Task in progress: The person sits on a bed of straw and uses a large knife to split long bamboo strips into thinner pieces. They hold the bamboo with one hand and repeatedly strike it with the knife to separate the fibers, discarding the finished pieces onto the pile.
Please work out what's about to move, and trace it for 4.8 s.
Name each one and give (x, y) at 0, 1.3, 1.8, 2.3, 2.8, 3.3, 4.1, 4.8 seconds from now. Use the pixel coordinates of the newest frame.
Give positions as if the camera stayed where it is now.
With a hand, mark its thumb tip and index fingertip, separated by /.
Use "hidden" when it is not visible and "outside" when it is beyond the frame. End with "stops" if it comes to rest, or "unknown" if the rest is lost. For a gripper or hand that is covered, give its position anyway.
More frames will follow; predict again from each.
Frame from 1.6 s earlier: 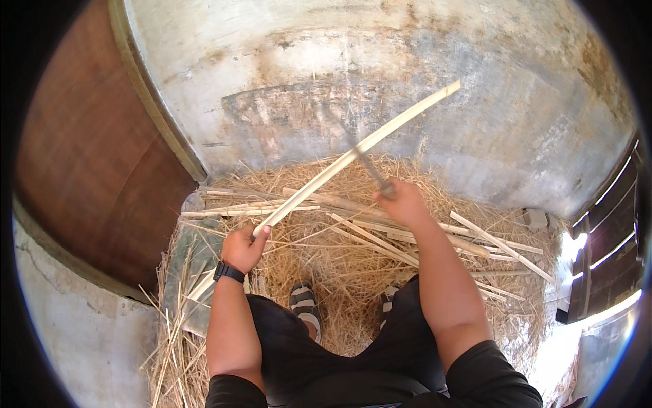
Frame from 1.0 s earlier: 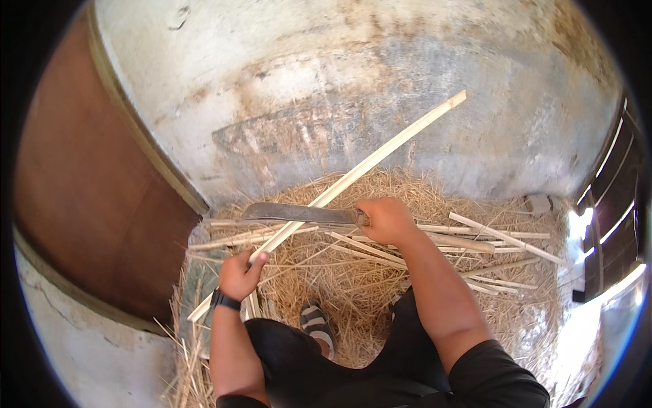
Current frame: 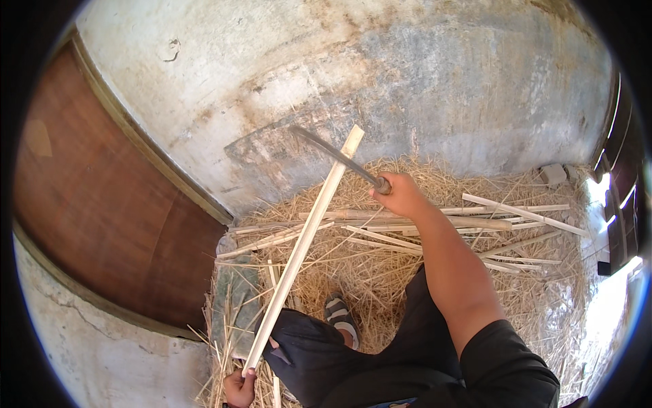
long bamboo strip: (303, 245) (291, 222) (240, 238) (264, 283) (253, 286) (264, 282) (260, 297) (249, 280)
large knife: (346, 161) (325, 184) (397, 178) (291, 218) (289, 245) (284, 232) (287, 250) (293, 226)
left hand: (252, 372)/(243, 359) (270, 335)/(259, 335) (228, 334)/(220, 339) (231, 311)/(218, 306) (231, 299)/(219, 283) (108, 365)/(93, 359) (88, 379)/(102, 348) (91, 339)/(116, 295)
right hand: (368, 201)/(370, 195) (353, 214)/(356, 207) (377, 182)/(386, 181) (320, 260)/(314, 243) (311, 281)/(312, 274) (309, 277)/(314, 271) (300, 281)/(303, 269) (318, 254)/(326, 237)

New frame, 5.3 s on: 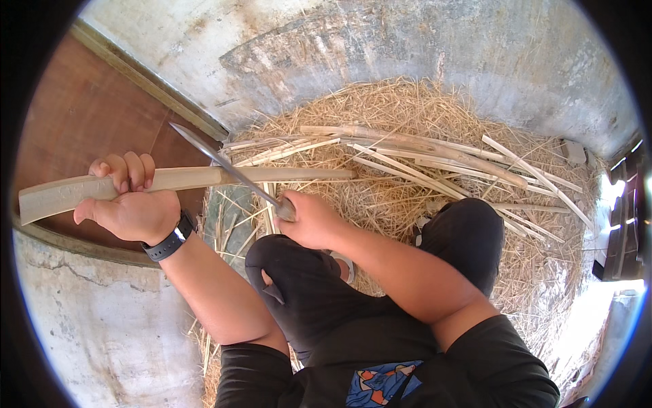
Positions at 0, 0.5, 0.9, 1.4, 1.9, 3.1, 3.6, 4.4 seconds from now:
long bamboo strip: (204, 176) (223, 184) (223, 190) (225, 194) (228, 192) (229, 179) (233, 183) (238, 168)
large knife: (244, 181) (305, 193) (272, 185) (293, 198) (262, 187) (325, 181) (327, 184) (292, 197)
left hand: (68, 222)/(109, 168) (77, 250)/(107, 193) (82, 254)/(104, 215) (82, 261)/(105, 222) (74, 255)/(101, 205) (62, 214)/(110, 157) (65, 216)/(105, 170) (66, 193)/(108, 132)
right hand: (278, 221)/(286, 206) (312, 218)/(312, 212) (310, 221)/(310, 214) (307, 216)/(304, 206) (297, 225)/(296, 212) (330, 218)/(331, 215) (320, 222)/(323, 222) (297, 222)/(301, 211)

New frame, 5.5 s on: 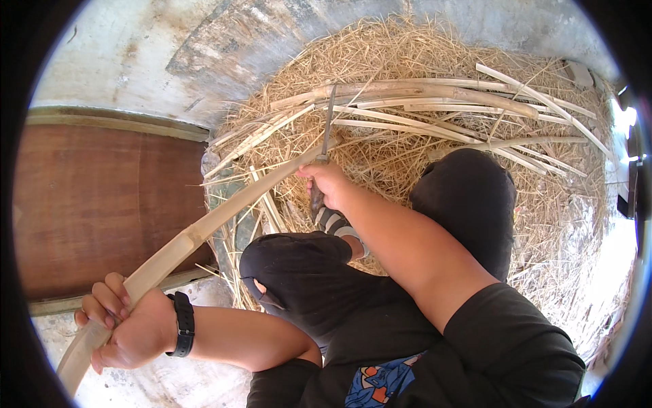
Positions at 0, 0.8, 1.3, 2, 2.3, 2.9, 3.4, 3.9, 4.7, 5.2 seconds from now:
long bamboo strip: (211, 222) (205, 222) (205, 222) (182, 187) (174, 185) (178, 193) (180, 194) (181, 195) (178, 196) (175, 195)
large knife: (327, 138) (318, 145) (317, 141) (325, 126) (345, 145) (339, 147) (338, 147) (337, 147) (314, 157) (306, 161)
left hand: (82, 367)/(86, 308) (86, 350)/(89, 297) (85, 355)/(87, 295) (56, 279)/(69, 230) (56, 264)/(70, 220) (65, 279)/(77, 234) (67, 282)/(78, 238) stops
right hand: (301, 166)/(301, 168) (295, 170)/(295, 172) (295, 168)/(296, 171) (353, 149)/(361, 149) (381, 158)/(384, 141) (375, 160)/(370, 140) (374, 163)/(369, 140) (373, 161)/(367, 140) (353, 164)/(352, 150) (343, 165)/(348, 159)

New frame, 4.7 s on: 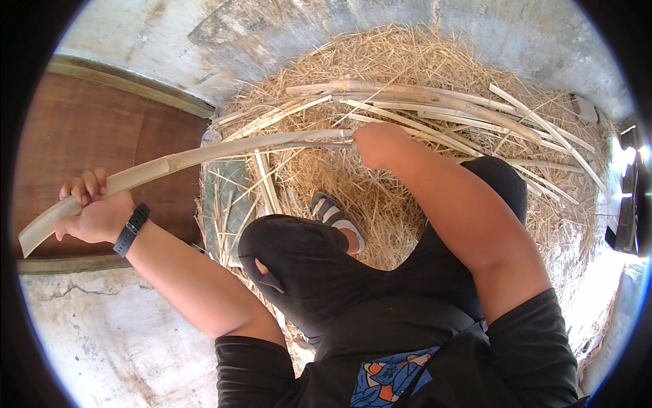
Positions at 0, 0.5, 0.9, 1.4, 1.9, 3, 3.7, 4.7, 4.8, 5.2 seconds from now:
long bamboo strip: (188, 158) (186, 157) (192, 149) (195, 148) (195, 151) (193, 142) (182, 139) (157, 146) (159, 156) (161, 192)
large knife: (328, 145) (320, 147) (318, 144) (343, 143) (350, 137) (346, 141) (303, 139) (318, 134) (328, 137) (374, 97)
left hand: (50, 238)/(72, 185) (50, 237)/(71, 185) (41, 228)/(65, 173) (34, 232)/(58, 175) (43, 221)/(65, 177) (33, 211)/(60, 165) (36, 204)/(66, 150) (36, 209)/(68, 143) (44, 220)/(69, 163) (78, 361)/(66, 324)
right hand: (366, 157)/(366, 144) (357, 156)/(361, 151) (358, 155)/(358, 151) (369, 154)/(368, 151) (368, 149)/(368, 147) (373, 154)/(375, 157) (338, 150)/(337, 146) (353, 136)/(346, 130) (371, 134)/(367, 130) (394, 127)/(403, 124)

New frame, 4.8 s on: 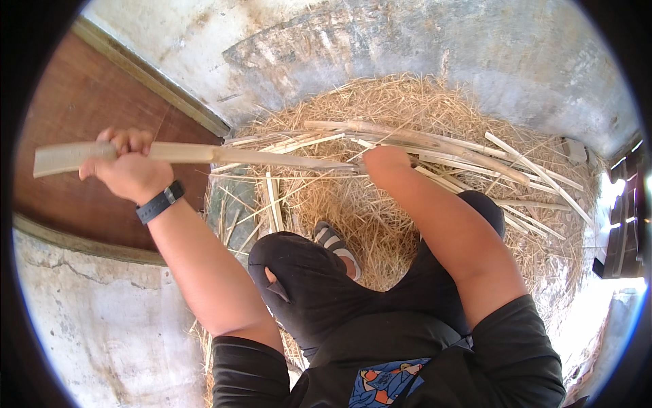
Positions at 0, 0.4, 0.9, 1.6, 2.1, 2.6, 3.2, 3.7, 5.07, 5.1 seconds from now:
long bamboo strip: (204, 153) (184, 192) (276, 139) (343, 67) (289, 72) (254, 84) (235, 84) (222, 106) (192, 132) (193, 129)
large knife: (341, 169) (385, 138) (395, 73) (352, 19) (399, 10) (315, 73) (295, 118) (307, 147) (289, 167) (290, 166)
left hand: (74, 173)/(115, 131) (60, 330)/(57, 289) (129, 279)/(130, 255) (316, 136)/(309, 114) (310, 107)/(313, 103) (284, 126)/(279, 120) (227, 122)/(207, 117) (130, 29)/(156, 33) (76, 107)/(107, 78) (77, 104)/(108, 76)
right hand: (379, 171)/(376, 167) (399, 166)/(407, 165) (359, 90)/(370, 93) (343, 87)/(357, 77) (374, 78)/(391, 78) (345, 142)/(358, 124) (334, 165)/(345, 145) (342, 181)/(355, 159) (319, 194)/(333, 182) (320, 194)/(333, 182)

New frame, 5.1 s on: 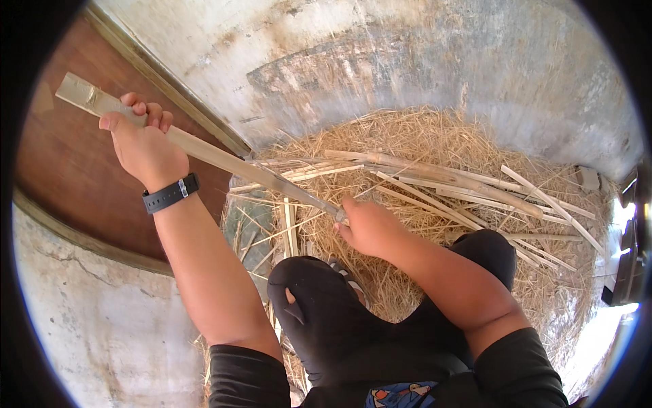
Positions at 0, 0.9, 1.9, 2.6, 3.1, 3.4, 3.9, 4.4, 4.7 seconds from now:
long bamboo strip: (219, 158) (225, 156) (228, 171) (237, 180) (234, 188) (236, 189) stops
large knife: (311, 199) (313, 198) (295, 195) (325, 205) (317, 207) (323, 212) (323, 212) (323, 214) (295, 209)
left hand: (103, 117)/(136, 94) (106, 107)/(139, 90) (97, 133)/(129, 109) (97, 135)/(119, 124) (96, 150)/(118, 137) (102, 141)/(112, 142) (108, 144)/(112, 145) (100, 147)/(117, 136) (107, 148)/(111, 145)
right hand: (338, 228)/(352, 217) (337, 228)/(349, 217) (325, 232)/(333, 217) (336, 235)/(345, 227) (345, 239)/(350, 228) (343, 241)/(349, 231) (339, 242)/(347, 230) (342, 241)/(348, 230) (324, 244)/(330, 227)

